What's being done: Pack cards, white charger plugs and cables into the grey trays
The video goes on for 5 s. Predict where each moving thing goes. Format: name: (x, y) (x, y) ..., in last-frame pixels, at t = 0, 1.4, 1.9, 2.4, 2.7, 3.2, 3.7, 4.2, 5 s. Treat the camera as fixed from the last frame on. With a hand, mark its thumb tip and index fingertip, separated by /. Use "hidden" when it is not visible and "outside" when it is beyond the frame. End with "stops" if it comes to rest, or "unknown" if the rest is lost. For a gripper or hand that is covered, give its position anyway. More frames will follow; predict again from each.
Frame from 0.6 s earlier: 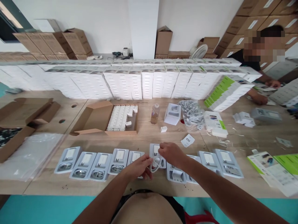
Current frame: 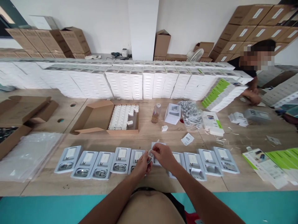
coiled white cable: (150, 157) (147, 154) (146, 154) (156, 159) (173, 161) (167, 163) (161, 156) (158, 156) (155, 161)
left hand: (147, 150)/(149, 160) (146, 154)/(149, 150) (145, 153)/(148, 149) (152, 160)/(157, 156) (157, 166)/(159, 160) (158, 157)/(158, 155) (156, 158)/(158, 154) (156, 162)/(156, 164) (152, 179)/(158, 175)
right hand: (152, 152)/(153, 153) (155, 152)/(156, 155) (150, 151)/(149, 154) (159, 159)/(157, 158) (177, 163)/(174, 160) (176, 167)/(173, 164) (167, 159)/(164, 159) (160, 161)/(159, 161) (163, 195)/(159, 188)

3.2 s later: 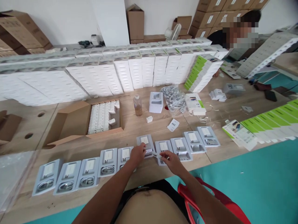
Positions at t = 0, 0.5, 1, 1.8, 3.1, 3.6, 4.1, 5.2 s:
coiled white cable: (155, 154) (148, 149) (145, 150) (143, 156) stops
coiled white cable: hidden hidden hidden hidden (185, 106) (191, 137) (183, 144) (208, 140)
left hand: (145, 151)/(146, 149) (144, 152)/(146, 148) (144, 157)/(145, 158) (141, 174)/(146, 169) unknown
right hand: (162, 157)/(160, 155) (153, 151)/(152, 152) (147, 154)/(147, 154) (151, 189)/(146, 183) (189, 109)/(188, 110) (198, 139)/(192, 134) (192, 138)/(185, 136) (211, 139)/(206, 129)

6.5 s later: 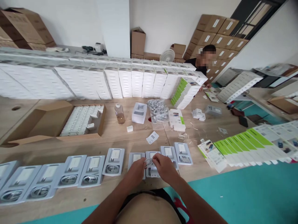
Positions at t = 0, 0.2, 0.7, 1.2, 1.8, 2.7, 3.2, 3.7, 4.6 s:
grey tray with charger: (136, 163) (136, 163) (136, 163) (138, 164) (137, 163) (134, 163) (129, 164) stops
coiled white cable: (149, 162) (149, 160) (151, 160) (157, 170) (142, 172) (134, 172) (129, 172) stops
coiled white cable: hidden hidden hidden hidden hidden hidden hidden (166, 128) (148, 164)
left hand: (146, 162)/(148, 165) (147, 160)/(148, 165) (151, 160)/(151, 164) (135, 179)/(138, 177) (133, 170)/(137, 168) (133, 176)/(132, 178) (126, 177)/(126, 174) (131, 166)/(131, 162) (151, 156)/(153, 164)
right hand: (154, 158)/(154, 161) (151, 156)/(151, 159) (154, 162)/(154, 155) (162, 173)/(162, 171) (148, 174)/(146, 172) (138, 177)/(139, 177) (164, 129)/(160, 125) (166, 129)/(165, 129) (156, 159)/(157, 161)

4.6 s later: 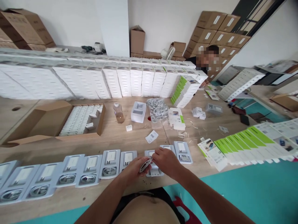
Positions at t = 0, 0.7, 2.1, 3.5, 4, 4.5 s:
coiled white cable: (146, 164) (147, 164) (147, 160) (160, 179) (156, 173) (155, 171)
left hand: (148, 156)/(151, 164) (144, 155)/(147, 167) (145, 162)/(146, 167) (154, 171)/(155, 167) (154, 168)/(154, 168) (152, 170)/(154, 168)
right hand: (154, 159)/(155, 160) (150, 157)/(150, 161) (151, 158)/(151, 160) (168, 183)/(166, 181) (163, 177)/(162, 179) (158, 175)/(158, 177)

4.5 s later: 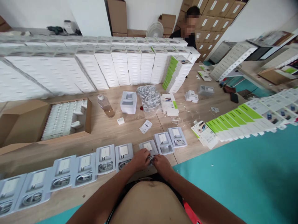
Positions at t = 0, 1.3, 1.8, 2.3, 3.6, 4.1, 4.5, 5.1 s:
grey tray with charger: (149, 151) (140, 152) stops
coiled white cable: (152, 159) (144, 159) (146, 161) stops
coiled white cable: hidden hidden hidden (158, 113) (157, 146) (159, 144) (156, 145) (157, 141)
left hand: (148, 159)/(150, 157) (141, 161)/(144, 160) unknown
right hand: (155, 162)/(154, 165) (168, 145)/(163, 142) unknown

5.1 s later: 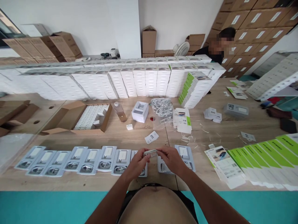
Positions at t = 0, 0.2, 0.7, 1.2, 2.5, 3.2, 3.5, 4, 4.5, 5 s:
grey tray with charger: (164, 161) (164, 161) (164, 161) (164, 161) (167, 160) (155, 160) stops
coiled white cable: (150, 152) (151, 154) (151, 154) (152, 155) (167, 167) (156, 167) stops
coiled white cable: hidden hidden hidden hidden hidden hidden hidden (164, 132) (156, 145) (154, 150)
left hand: (151, 156)/(152, 154) (150, 154)/(152, 159) (149, 155)/(151, 161) (152, 158)/(152, 162) (162, 174)/(166, 171) (149, 173)/(154, 165) (138, 170)/(140, 163) (147, 154)/(147, 150) (156, 145)/(157, 146) (151, 146)/(152, 156)
right hand: (157, 152)/(153, 151) (158, 152)/(156, 152) (155, 151)/(155, 153) (157, 156)/(158, 151) (171, 174)/(170, 174) (170, 141)/(166, 139) (164, 122)/(163, 120) (166, 129)/(163, 130) (161, 142)/(161, 143) (161, 144)/(164, 145)

